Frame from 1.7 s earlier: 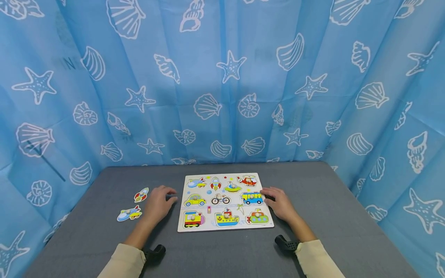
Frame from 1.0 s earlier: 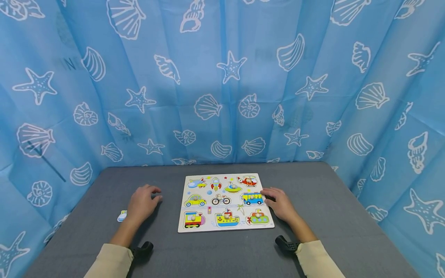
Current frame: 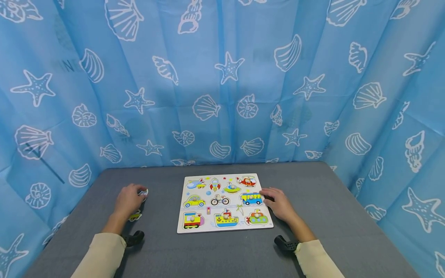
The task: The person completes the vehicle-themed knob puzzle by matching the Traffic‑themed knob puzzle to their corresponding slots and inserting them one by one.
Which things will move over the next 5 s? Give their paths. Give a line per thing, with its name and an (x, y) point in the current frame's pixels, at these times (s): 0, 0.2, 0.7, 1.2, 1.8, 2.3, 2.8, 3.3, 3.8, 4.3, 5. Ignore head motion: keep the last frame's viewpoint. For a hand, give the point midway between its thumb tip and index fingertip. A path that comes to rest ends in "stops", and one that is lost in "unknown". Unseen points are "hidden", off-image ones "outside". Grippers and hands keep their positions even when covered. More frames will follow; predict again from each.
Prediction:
rocket puzzle piece: (142, 194) (142, 194) (142, 196) (142, 197) (143, 195) (145, 194) (151, 193) (162, 192) (173, 191) (189, 191) (205, 188)
left hand: (150, 195) (150, 196) (148, 196) (145, 195) (146, 194) (148, 193) (155, 192) (164, 190) (176, 189) (193, 188) (210, 186)

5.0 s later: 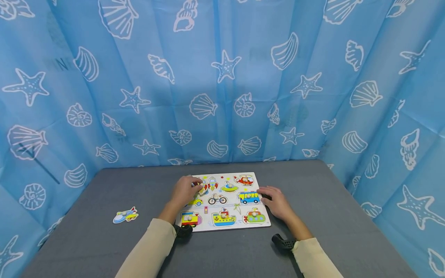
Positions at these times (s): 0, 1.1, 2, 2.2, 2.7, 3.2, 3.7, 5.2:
rocket puzzle piece: (202, 188) (212, 184) stops
left hand: (207, 185) (216, 185) (217, 186) (216, 186) (212, 186) (204, 187) (190, 192) (131, 208)

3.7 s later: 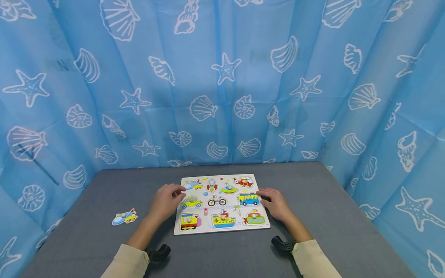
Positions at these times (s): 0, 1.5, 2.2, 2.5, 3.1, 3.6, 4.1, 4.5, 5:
airplane puzzle piece: (125, 217) (125, 217) (125, 217) (125, 217) (126, 216) (131, 213) (143, 206) (152, 199) (163, 192)
left hand: (190, 193) (130, 210) (126, 214) (126, 215) (127, 216) (133, 214) (146, 206) (155, 197) (166, 191)

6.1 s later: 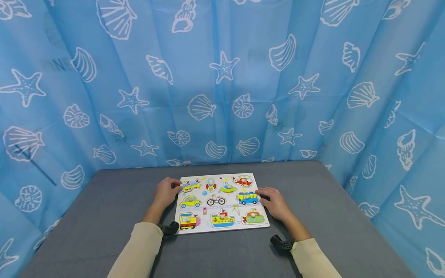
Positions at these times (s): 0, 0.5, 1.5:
airplane puzzle piece: (184, 187) (190, 185) (193, 184)

